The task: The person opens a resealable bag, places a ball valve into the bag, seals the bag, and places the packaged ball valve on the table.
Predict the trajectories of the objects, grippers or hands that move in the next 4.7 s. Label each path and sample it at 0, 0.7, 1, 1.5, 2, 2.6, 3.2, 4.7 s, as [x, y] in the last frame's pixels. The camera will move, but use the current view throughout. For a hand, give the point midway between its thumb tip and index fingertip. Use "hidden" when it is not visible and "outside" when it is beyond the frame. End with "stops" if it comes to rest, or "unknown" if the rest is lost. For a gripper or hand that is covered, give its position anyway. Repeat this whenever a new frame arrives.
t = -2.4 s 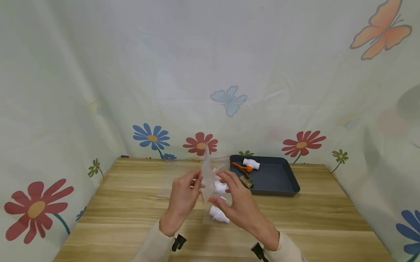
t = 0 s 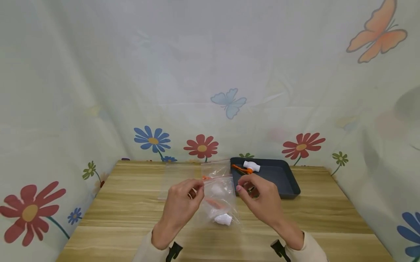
right hand: [241, 184] [250, 168] [247, 163] [245, 163] [245, 169] [246, 174] [246, 173] [250, 166]

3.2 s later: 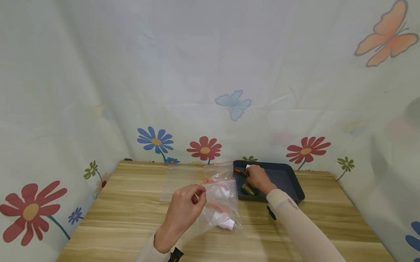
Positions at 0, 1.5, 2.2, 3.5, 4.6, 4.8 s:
brass ball valve: [248, 189] [254, 189] [255, 185] [248, 180] [222, 200] [221, 200]
right hand: [249, 176] [254, 169] [258, 170] [258, 175] [232, 193] [229, 193]

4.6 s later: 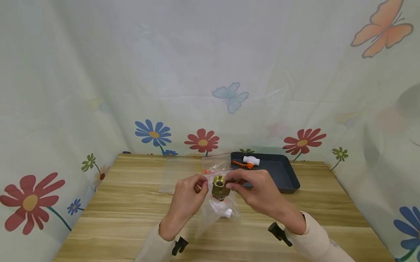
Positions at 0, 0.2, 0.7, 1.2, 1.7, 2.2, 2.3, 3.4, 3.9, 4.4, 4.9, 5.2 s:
clear resealable bag with red zip line: [215, 202] [215, 202] [215, 202] [216, 204] [215, 205] [213, 202] [213, 201] [216, 198] [219, 194] [220, 196] [222, 200] [222, 200]
brass ball valve: [219, 188] [219, 189] [217, 191] [217, 201] [214, 207] [207, 208] [205, 206] [211, 205] [223, 203] [223, 210] [221, 212] [219, 212]
left hand: [211, 182] [212, 182] [212, 182] [216, 182] [214, 180] [209, 177] [207, 176] [205, 174] [200, 173] [219, 173] [227, 182] [227, 183]
right hand: [229, 183] [226, 184] [222, 187] [220, 191] [219, 194] [222, 187] [225, 186] [225, 183] [232, 176] [232, 178] [231, 182] [230, 183]

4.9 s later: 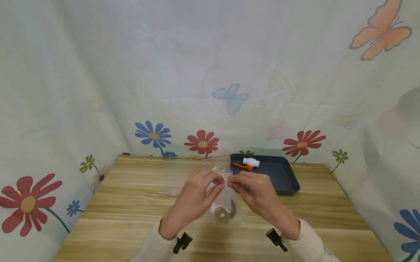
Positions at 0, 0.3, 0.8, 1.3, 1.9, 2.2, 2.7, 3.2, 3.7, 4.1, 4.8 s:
left hand: [227, 183] [227, 184] [226, 184] [224, 184] [220, 186] [220, 186] [222, 188] [218, 190] stops

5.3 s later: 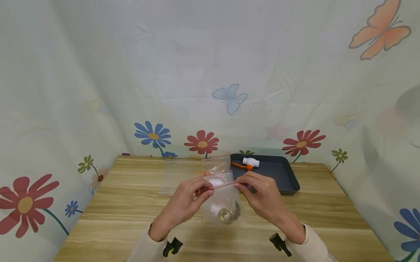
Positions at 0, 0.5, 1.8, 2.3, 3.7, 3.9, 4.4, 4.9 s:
brass ball valve: [224, 215] [226, 213] [230, 211] [233, 209] [231, 213] [229, 211] [230, 214] [232, 213]
left hand: [217, 191] [213, 192] [207, 192] [206, 190] [211, 190] [211, 190] [215, 189] [220, 189]
right hand: [237, 184] [240, 183] [243, 181] [246, 179] [243, 180] stops

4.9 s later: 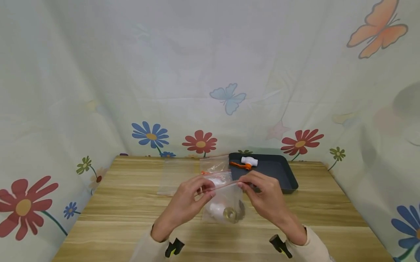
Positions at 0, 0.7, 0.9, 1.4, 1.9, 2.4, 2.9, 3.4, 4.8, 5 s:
clear resealable bag with red zip line: [224, 202] [222, 203] [221, 204] [225, 203] [226, 203] [232, 200] [250, 207] [263, 211] [252, 200] [251, 199]
brass ball valve: [230, 214] [227, 215] [223, 216] [232, 214] [229, 214] [226, 212] [242, 217] [256, 223] [253, 219] [252, 217]
left hand: [218, 190] [222, 190] [222, 189] [210, 194] [208, 190] [218, 184] [238, 190] [250, 197] [238, 178] [238, 176]
right hand: [240, 183] [237, 185] [236, 185] [244, 183] [250, 183] [261, 183] [280, 190] [292, 195] [273, 173] [271, 172]

